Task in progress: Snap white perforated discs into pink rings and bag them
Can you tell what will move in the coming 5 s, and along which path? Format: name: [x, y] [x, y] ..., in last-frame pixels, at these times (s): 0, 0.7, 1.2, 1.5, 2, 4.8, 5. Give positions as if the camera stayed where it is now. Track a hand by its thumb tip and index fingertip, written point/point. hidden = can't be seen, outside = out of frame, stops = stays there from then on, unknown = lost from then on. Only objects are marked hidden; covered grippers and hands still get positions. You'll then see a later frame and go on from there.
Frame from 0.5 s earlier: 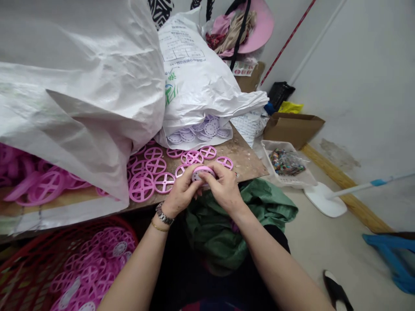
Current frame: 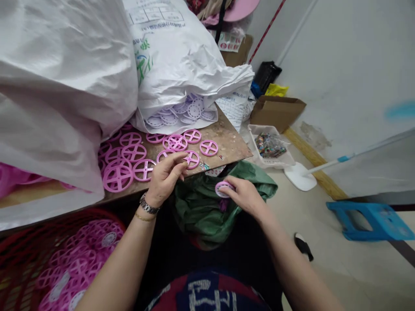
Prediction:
pink spoked ring: [209, 148] [207, 148] [171, 154] [169, 150] [166, 148] hidden [173, 166]
left hand: [185, 164]/[188, 154] [182, 160]/[184, 152] [177, 155]/[178, 145] [169, 152]/[173, 151] [166, 149]/[170, 149] unknown
right hand: [221, 188]/[223, 189] [204, 153]/[208, 140] [174, 148]/[173, 158] [182, 125]/[181, 130] [184, 120]/[186, 124] unknown

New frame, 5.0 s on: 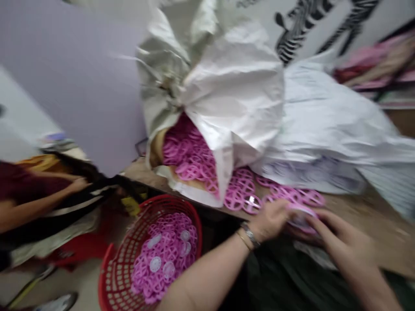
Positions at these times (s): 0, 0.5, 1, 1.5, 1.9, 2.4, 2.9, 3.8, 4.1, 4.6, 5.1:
pink spoked ring: [302, 216] [313, 214] [315, 216] [331, 237] outside hidden hidden hidden hidden hidden hidden
white perforated disc: [301, 219] [310, 214] [314, 220] [329, 240] outside hidden hidden hidden hidden hidden hidden
pink spoked ring: [307, 217] [307, 217] [307, 217] [307, 217] [307, 217] [305, 217] [311, 215] [300, 208] [296, 200] [299, 202] [306, 207]
white perforated disc: hidden hidden hidden hidden hidden hidden hidden [320, 167] [324, 169] [318, 206] [309, 210]
left hand: [298, 210]/[294, 217] [314, 220]/[314, 213] [312, 213]/[314, 215] [308, 208]/[309, 210] [297, 201]/[300, 203] [295, 200]/[297, 201] [310, 214]/[310, 201] [301, 202]/[297, 202] [299, 198]/[293, 196] [304, 203]/[299, 195] [307, 210]/[305, 203]
right hand: [306, 215]/[301, 214] [323, 212]/[314, 213] [315, 212]/[311, 213] [332, 240]/[327, 236] outside/[364, 302] [313, 229]/[307, 223] [329, 225]/[328, 230] [315, 171]/[326, 167] [331, 170]/[336, 173] [328, 207]/[333, 211] [317, 210]/[314, 205]

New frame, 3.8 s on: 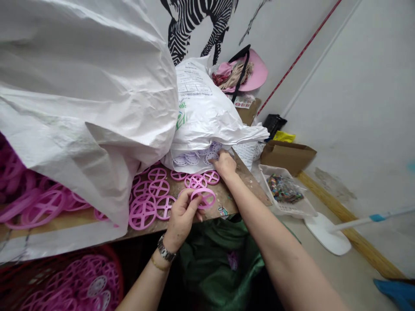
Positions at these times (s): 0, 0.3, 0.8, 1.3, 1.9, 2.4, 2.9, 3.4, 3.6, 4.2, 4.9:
pink spoked ring: [203, 199] [200, 194] [203, 195] [208, 198] [207, 206] [210, 205] [236, 230] hidden hidden hidden hidden
white perforated disc: [213, 155] [215, 156] [212, 194] [208, 200] [206, 207] [209, 206] [234, 232] hidden hidden hidden hidden
pink spoked ring: [211, 177] [211, 177] [211, 177] [211, 177] [211, 177] [211, 177] [211, 177] [211, 177] [211, 176] [201, 176] [194, 165]
left hand: [201, 196]/[200, 195] [199, 193]/[196, 190] [203, 196]/[200, 187] [206, 201]/[205, 193] [205, 200]/[207, 204] [210, 207]/[211, 195] [204, 201]/[202, 190] [203, 196]/[201, 190] [203, 195]/[200, 188] [204, 174]/[203, 175] [195, 162]/[194, 164]
right hand: [211, 159]/[217, 154] [218, 156]/[221, 158] [217, 192]/[221, 194] [212, 198]/[210, 193] [210, 201]/[209, 205] [211, 204]/[209, 201] [236, 231]/[233, 229] [228, 196]/[222, 193] [214, 183]/[211, 183] [208, 185]/[203, 185] [208, 162]/[210, 163]

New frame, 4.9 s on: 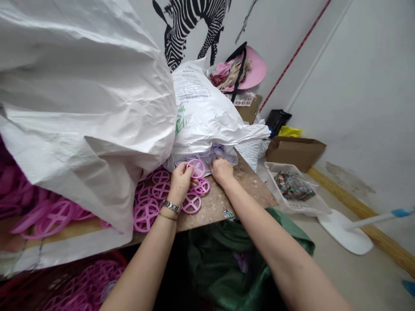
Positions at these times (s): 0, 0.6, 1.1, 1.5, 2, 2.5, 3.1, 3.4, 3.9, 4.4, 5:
pink spoked ring: [195, 168] [195, 171] [195, 170] [201, 168] [199, 169] [196, 167] [196, 169] [199, 168] [205, 169] stops
white perforated disc: hidden [203, 162] [198, 169] [202, 169] [200, 170] [204, 165] [198, 169] [201, 168] [205, 171] stops
left hand: [196, 166]/[194, 167] [193, 167]/[194, 168] [198, 169]/[197, 166] [202, 166]/[201, 168] [203, 167]/[196, 173] [195, 163]/[193, 170] [195, 168]/[195, 169] [200, 168]/[198, 169] [205, 171]/[205, 173] [205, 169]/[205, 172] [208, 174]/[206, 169]
right hand: [210, 164]/[212, 164] [212, 164]/[206, 164] [206, 168]/[202, 158] [203, 168]/[201, 163] [204, 168]/[207, 167] [210, 163]/[212, 164] [209, 168]/[202, 170] [209, 165]/[207, 157] [206, 170]/[208, 172] stops

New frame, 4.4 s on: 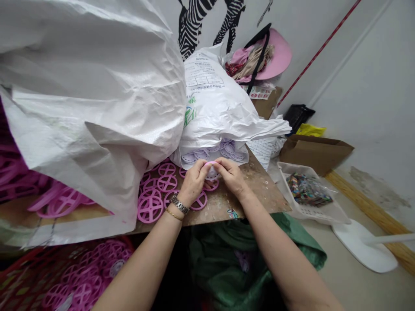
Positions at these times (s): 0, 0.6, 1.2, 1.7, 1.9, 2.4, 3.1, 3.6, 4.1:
pink spoked ring: [212, 168] [212, 167] [228, 180] [226, 182] [225, 183] stops
white perforated disc: [212, 171] [212, 168] [228, 179] hidden hidden hidden [225, 183] stops
pink spoked ring: [210, 182] [210, 182] [210, 182] [208, 183] [210, 181] [206, 169] [203, 167] [206, 170] [215, 166]
white perforated disc: hidden hidden hidden hidden hidden hidden [224, 146] [209, 168] [216, 169]
left hand: [212, 164]/[212, 168] [215, 171]/[213, 165] [190, 153]/[190, 156] [191, 154]/[194, 158] [194, 156]/[197, 162] [205, 162]/[204, 167] [200, 163]/[202, 166] [204, 166]/[205, 166] [215, 169]/[216, 166]
right hand: [214, 163]/[213, 168] [214, 165]/[214, 166] [227, 164]/[232, 175] [202, 190]/[211, 177] [204, 190]/[210, 176] [211, 166]/[209, 156] [228, 149]/[223, 147] [221, 173]/[208, 168] [217, 168]/[215, 164]

